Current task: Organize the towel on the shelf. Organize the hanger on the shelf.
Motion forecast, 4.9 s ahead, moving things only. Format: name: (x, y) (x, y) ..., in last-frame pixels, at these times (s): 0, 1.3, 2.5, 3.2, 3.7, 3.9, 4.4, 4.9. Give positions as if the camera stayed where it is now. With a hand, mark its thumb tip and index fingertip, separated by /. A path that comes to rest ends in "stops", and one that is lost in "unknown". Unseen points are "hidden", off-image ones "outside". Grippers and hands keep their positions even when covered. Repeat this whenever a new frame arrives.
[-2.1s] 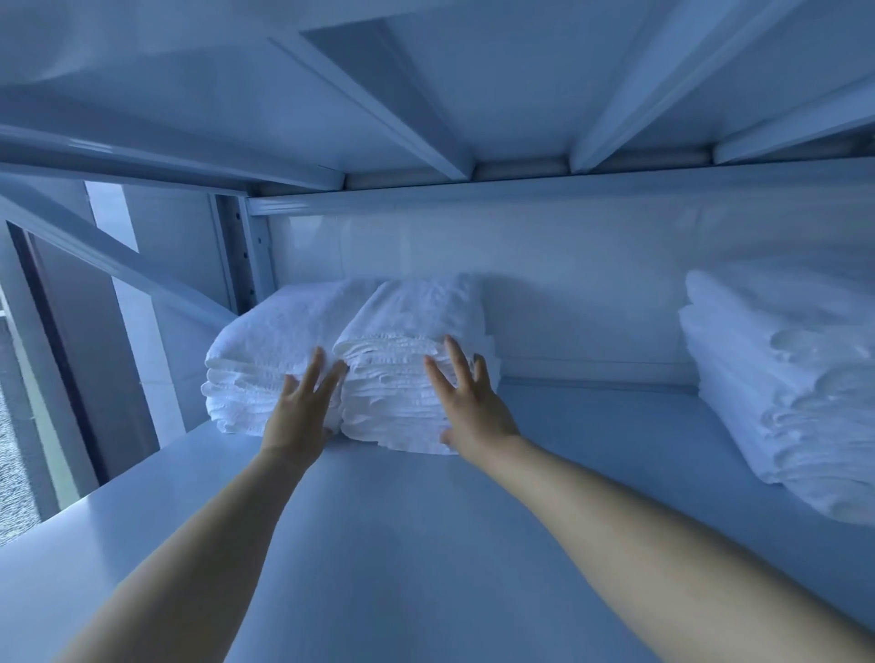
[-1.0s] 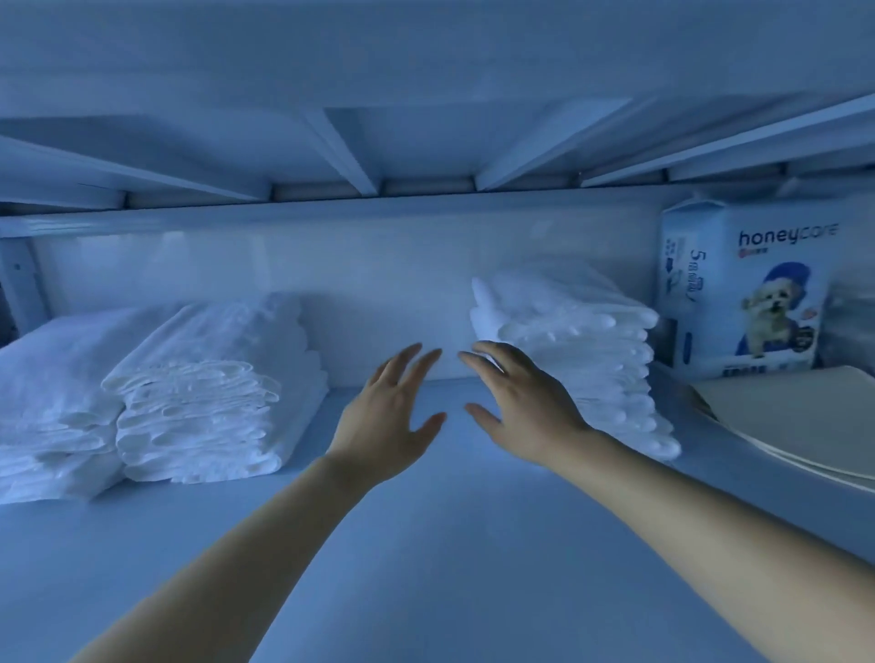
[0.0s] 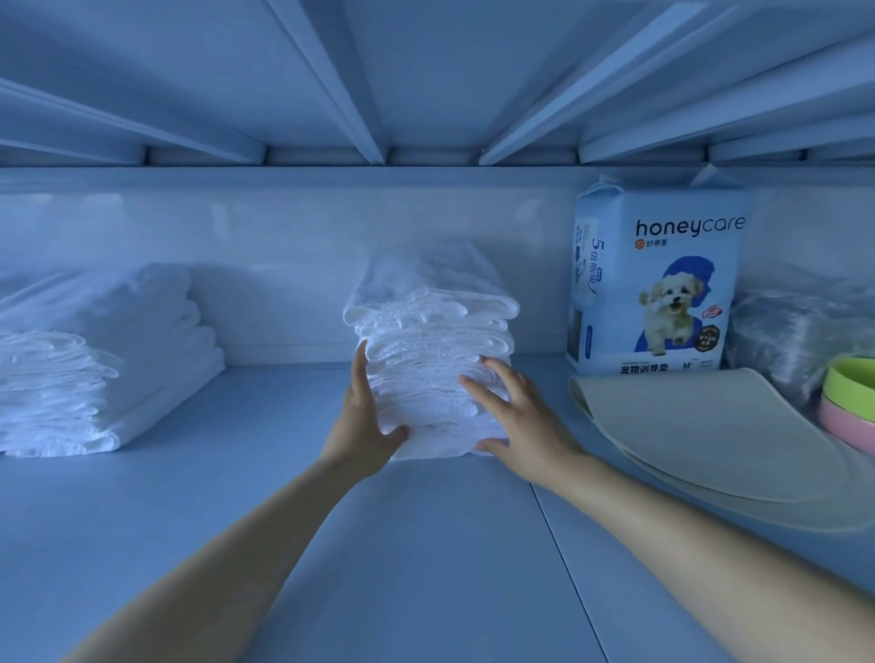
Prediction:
tall stack of folded white towels: (432, 355) (331, 358) (254, 350) (262, 351) (255, 347) (255, 347) (255, 347) hidden
left hand: (417, 428)/(365, 340) (266, 439)/(226, 347) (141, 461)/(181, 401) (136, 448)/(195, 411) (215, 439)/(226, 398) (283, 453)/(290, 413) (690, 538)/(666, 478) outside
right hand: (479, 440)/(463, 373) (365, 442)/(343, 372) (246, 430)/(234, 371) (237, 428)/(235, 372) (295, 455)/(313, 410) (339, 471)/(355, 428) (700, 571)/(692, 504) outside

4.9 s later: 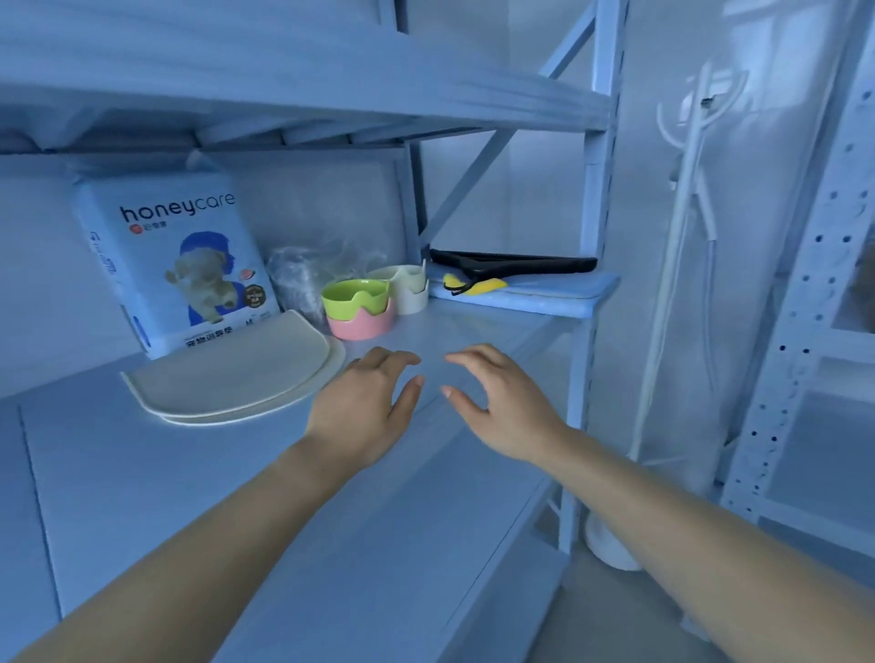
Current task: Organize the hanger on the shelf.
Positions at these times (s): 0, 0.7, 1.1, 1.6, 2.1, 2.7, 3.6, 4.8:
left hand: (418, 371)/(420, 349) (535, 280)/(531, 272) (536, 256)/(531, 261) (528, 265)/(521, 252) (533, 267)/(528, 254) (539, 279)/(521, 276) (515, 277)/(501, 274) (504, 274)/(490, 272)
right hand: (445, 385)/(446, 354) (559, 291)/(555, 274) (557, 266)/(552, 251) (553, 261)/(543, 244) (553, 260)/(550, 265) (555, 264)/(555, 267) (535, 262)/(537, 264) (542, 260)/(541, 261)

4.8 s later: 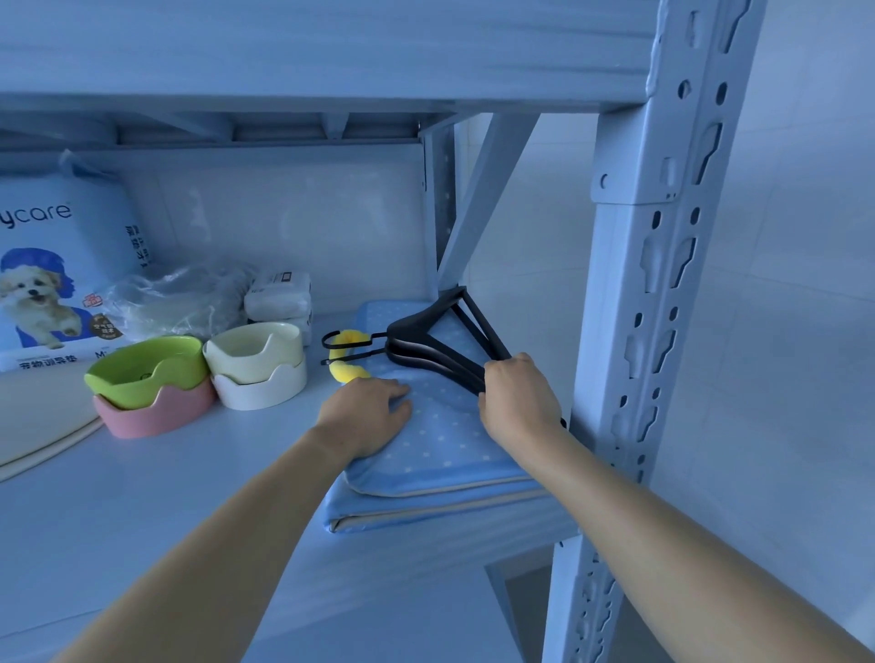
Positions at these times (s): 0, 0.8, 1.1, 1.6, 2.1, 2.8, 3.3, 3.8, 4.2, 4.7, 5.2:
bunch of black hangers: (444, 347) (420, 340) (416, 339) (411, 333) (409, 330) (396, 319) (410, 330) stops
folded blue polka-dot mat: (437, 427) (417, 412) (416, 410) (416, 410) (416, 410) (416, 410) (416, 410) (423, 406) (424, 402) (415, 386) (403, 378)
left hand: (409, 396)/(409, 379) (387, 392)/(390, 373) (388, 408)/(391, 379) (352, 350)/(359, 327) (351, 342)/(351, 331) (354, 323)/(347, 317) (394, 398)/(391, 372) (417, 484)/(415, 420) (416, 477)/(418, 417) (412, 454)/(413, 401) (406, 429)/(404, 397)
right hand: (500, 392)/(491, 393) (465, 374)/(474, 378) (478, 383)/(474, 379) (448, 363)/(465, 369) (456, 360)/(462, 358) (435, 347)/(447, 341) (429, 391)/(424, 373) (434, 475)/(433, 423) (442, 466)/(435, 421) (435, 447)/(428, 406) (416, 415)/(420, 379)

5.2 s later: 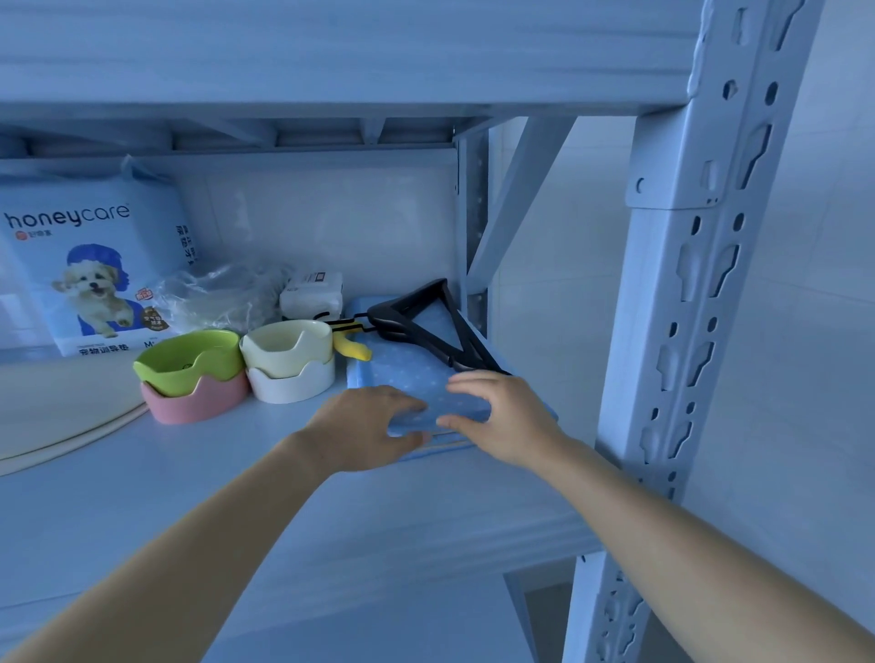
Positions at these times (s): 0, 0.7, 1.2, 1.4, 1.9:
left hand: (429, 429)/(428, 398) (428, 367)/(427, 336) (419, 374)/(421, 349) (415, 378)/(423, 366) (413, 449)/(416, 406)
right hand: (439, 416)/(445, 381) (460, 356)/(464, 345) (481, 358)/(479, 349) (475, 359)/(475, 338) (436, 437)/(439, 403)

